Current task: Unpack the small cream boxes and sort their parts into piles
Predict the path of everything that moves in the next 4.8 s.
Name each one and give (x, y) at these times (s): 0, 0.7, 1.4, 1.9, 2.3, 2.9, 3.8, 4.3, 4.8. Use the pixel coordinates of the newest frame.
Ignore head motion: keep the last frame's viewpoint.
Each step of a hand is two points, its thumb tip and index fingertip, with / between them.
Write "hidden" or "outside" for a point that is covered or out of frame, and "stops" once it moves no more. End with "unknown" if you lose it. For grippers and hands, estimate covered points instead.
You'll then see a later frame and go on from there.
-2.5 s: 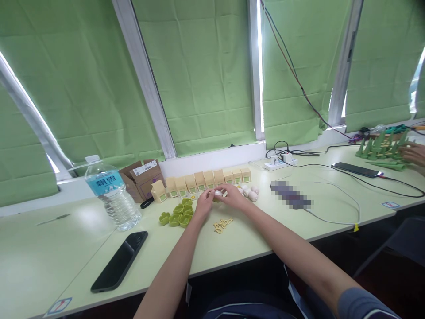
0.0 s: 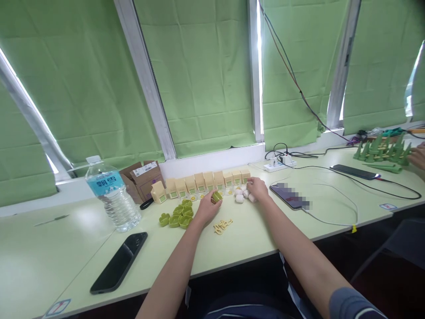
left hand: (222, 201)/(219, 191) (221, 202)/(219, 189) (217, 197)/(216, 191) (215, 197)/(216, 197) (216, 197)/(216, 193) (216, 198)/(217, 200) (220, 200)/(221, 189) (221, 201)/(222, 191) (217, 201)/(216, 192)
right hand: (249, 184)/(248, 181) (233, 183)/(231, 184) (222, 192)/(219, 194) (220, 194)/(217, 194) (219, 194)/(217, 192) (217, 197)/(216, 194) (222, 195)/(220, 196) (224, 195)/(223, 196) (223, 191)/(222, 191)

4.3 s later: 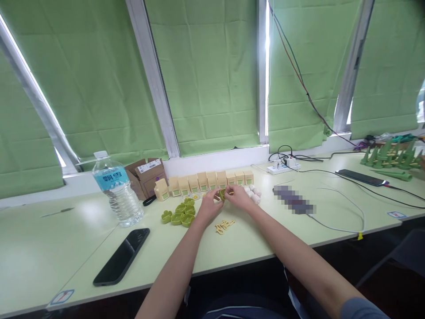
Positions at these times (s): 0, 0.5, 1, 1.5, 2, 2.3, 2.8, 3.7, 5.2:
green flower-shaped cup: (222, 194) (220, 193) (215, 192) (181, 186) (172, 201) (174, 204) stops
small cream box: (231, 178) (231, 178) (231, 178) (231, 178) (231, 178) (231, 178) (231, 178) (232, 176) (217, 193)
left hand: (223, 201)/(224, 191) (220, 201)/(219, 191) (217, 199)/(214, 189) (184, 192)/(179, 185) (173, 207)/(169, 205) (174, 209)/(171, 201) (175, 198)/(174, 194) (220, 202)/(224, 198) (216, 201)/(218, 187)
right hand: (227, 195)/(225, 196) (226, 191)/(225, 191) (222, 213)/(218, 216) (222, 214)/(218, 215) (222, 213)/(218, 214) (223, 213)/(218, 214) (226, 190)/(224, 193) (231, 181)/(226, 176) (218, 197)/(222, 189)

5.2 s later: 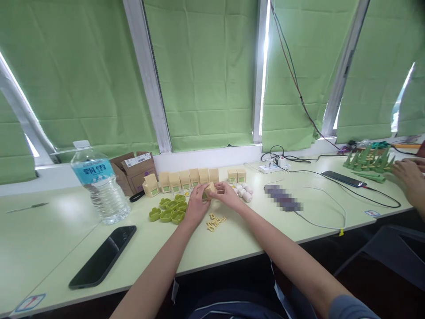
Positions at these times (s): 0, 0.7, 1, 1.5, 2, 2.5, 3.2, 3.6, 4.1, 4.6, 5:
left hand: (208, 198)/(210, 185) (207, 201)/(214, 185) (207, 202)/(214, 186) (206, 201)/(211, 186) (210, 199)/(207, 185) (213, 199)/(206, 186) (207, 200)/(206, 188) (205, 203)/(214, 192) (206, 201)/(210, 185) (212, 197)/(199, 180) (210, 191)/(199, 182)
right hand: (210, 194)/(215, 187) (212, 199)/(220, 191) (214, 199)/(220, 192) (211, 198)/(219, 190) (218, 184)/(212, 188) (218, 184)/(212, 189) (215, 191)/(210, 189) (218, 194)/(215, 196) (219, 183)/(218, 188) (221, 183)/(220, 188) (216, 189)/(212, 189)

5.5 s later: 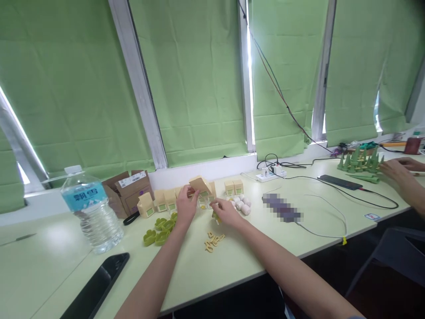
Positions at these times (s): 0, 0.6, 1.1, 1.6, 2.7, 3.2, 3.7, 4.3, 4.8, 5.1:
small cream box: (200, 187) (221, 179) (220, 188) stops
green flower-shaped cup: (216, 214) (212, 217) (213, 218) (217, 213) (203, 207) (202, 206) (201, 207) (190, 203) (206, 213) (210, 220)
white egg-shaped piece: hidden hidden hidden hidden (209, 207) (208, 205) (207, 206) (196, 203) (206, 208) hidden
small clear packet with yellow part: hidden hidden hidden hidden hidden hidden (213, 208) (207, 206) (214, 198) (211, 200)
left hand: (200, 190)/(198, 190) (216, 179)/(216, 179) (215, 184)/(214, 178) (212, 207)/(214, 204) (200, 200)/(200, 202) (198, 198)/(197, 202) (197, 200)/(197, 203) (189, 201)/(189, 202) (205, 202)/(202, 206) (213, 207)/(210, 207)
right hand: (213, 205)/(210, 207) (212, 211)/(208, 215) (213, 211)/(209, 215) (219, 197)/(212, 197) (206, 212)/(208, 200) (206, 212)/(207, 201) (205, 213)/(207, 202) (208, 212)/(210, 205) (214, 200)/(216, 194) (212, 203)/(217, 197)

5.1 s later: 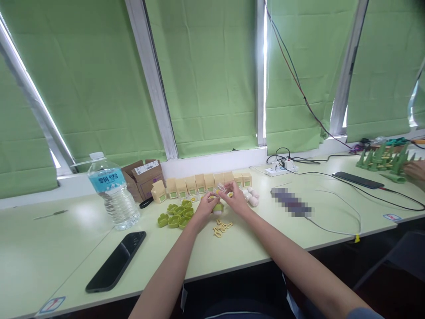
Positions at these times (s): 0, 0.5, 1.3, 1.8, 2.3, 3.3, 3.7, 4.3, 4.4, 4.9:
green flower-shaped cup: (218, 208) (218, 208) (215, 203) (214, 198) (218, 196) (213, 198) (213, 199) (218, 192) (218, 195) (215, 199)
small clear packet with yellow part: (219, 190) (215, 190) (208, 191) (206, 189) (177, 183) (177, 202) (177, 202) hidden hidden hidden
left hand: (221, 196)/(218, 196) (220, 194)/(217, 190) (215, 192)/(210, 188) (212, 189)/(206, 187) (186, 185)/(176, 180) (179, 200)/(171, 200) (178, 198)/(171, 198) (221, 190)/(222, 188) (219, 192)/(220, 190) (214, 192)/(214, 195)
right hand: (220, 192)/(225, 187) (219, 192)/(220, 187) (212, 205)/(210, 201) (216, 198)/(214, 195) (217, 196)/(216, 193) (215, 198)/(214, 196) (215, 198)/(214, 196) (218, 194)/(219, 187) (218, 195)/(219, 188) (216, 198)/(218, 188)

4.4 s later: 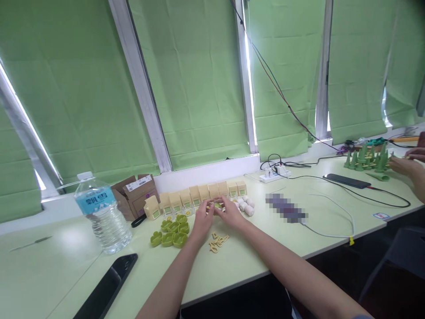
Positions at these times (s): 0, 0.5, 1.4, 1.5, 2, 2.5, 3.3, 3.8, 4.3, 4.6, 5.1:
green flower-shaped cup: (214, 206) (210, 210) (210, 209) (211, 209) (213, 214) stops
white egg-shaped piece: hidden hidden (215, 206) (215, 206) (216, 209) (216, 211) (213, 211) (214, 210) (214, 206) (220, 198) (251, 190)
left hand: (214, 203)/(215, 201) (209, 204)/(209, 206) (207, 205)/(208, 202) (209, 205)/(211, 201) (212, 207)/(214, 204) (212, 210)/(215, 208) (210, 211)/(214, 213) stops
right hand: (213, 206)/(214, 199) (211, 210)/(213, 199) (212, 209)/(214, 210) (212, 209)/(213, 207) (212, 212)/(210, 204) (213, 213)/(212, 209) (218, 215)/(212, 211) (219, 215)/(212, 211) (216, 207)/(214, 207) (220, 197)/(220, 195) (249, 193)/(250, 187)

